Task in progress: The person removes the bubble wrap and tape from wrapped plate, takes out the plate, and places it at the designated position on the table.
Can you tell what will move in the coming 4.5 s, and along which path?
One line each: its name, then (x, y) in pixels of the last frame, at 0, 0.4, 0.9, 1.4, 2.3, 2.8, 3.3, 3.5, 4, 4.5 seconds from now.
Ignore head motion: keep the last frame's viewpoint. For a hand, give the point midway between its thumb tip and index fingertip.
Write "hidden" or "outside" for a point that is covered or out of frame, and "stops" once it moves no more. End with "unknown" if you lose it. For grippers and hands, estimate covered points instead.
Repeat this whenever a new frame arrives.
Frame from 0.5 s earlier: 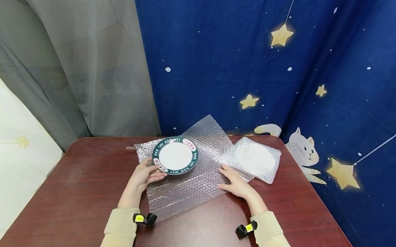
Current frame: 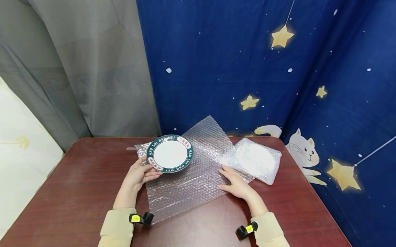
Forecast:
white plate with green lettered rim: (170, 154) (164, 152) (155, 150) (149, 148) (135, 147) (125, 147) (118, 148) (116, 149) (111, 151) (107, 153)
left hand: (145, 161) (139, 159) (132, 158) (126, 158) (113, 158) (102, 159) (95, 162) (94, 163) (90, 165) (88, 168)

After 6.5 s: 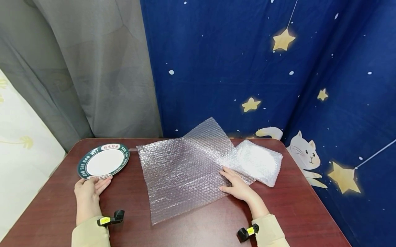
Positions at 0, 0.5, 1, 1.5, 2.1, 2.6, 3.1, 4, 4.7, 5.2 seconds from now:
left hand: (86, 178) (86, 179) (87, 177) (84, 176) (84, 175) (96, 172) (113, 165) (135, 157) (160, 157) (177, 158)

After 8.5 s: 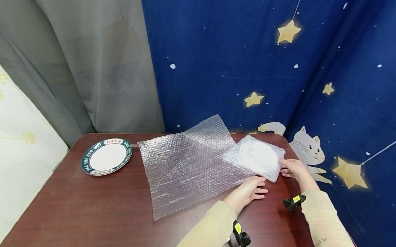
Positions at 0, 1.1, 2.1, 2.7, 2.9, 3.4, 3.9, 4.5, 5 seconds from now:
bubble-wrapped white plate: (258, 157) (258, 157) (258, 156) (262, 156) (264, 155) (269, 155) (272, 154) (279, 150) (282, 149)
left hand: (263, 179) (258, 177) (257, 174) (260, 172) (261, 170) (263, 170) (266, 168) (268, 163) (271, 161)
right hand: (279, 162) (277, 165) (276, 168) (281, 168) (283, 167) (285, 168) (290, 167) (294, 164) (300, 162)

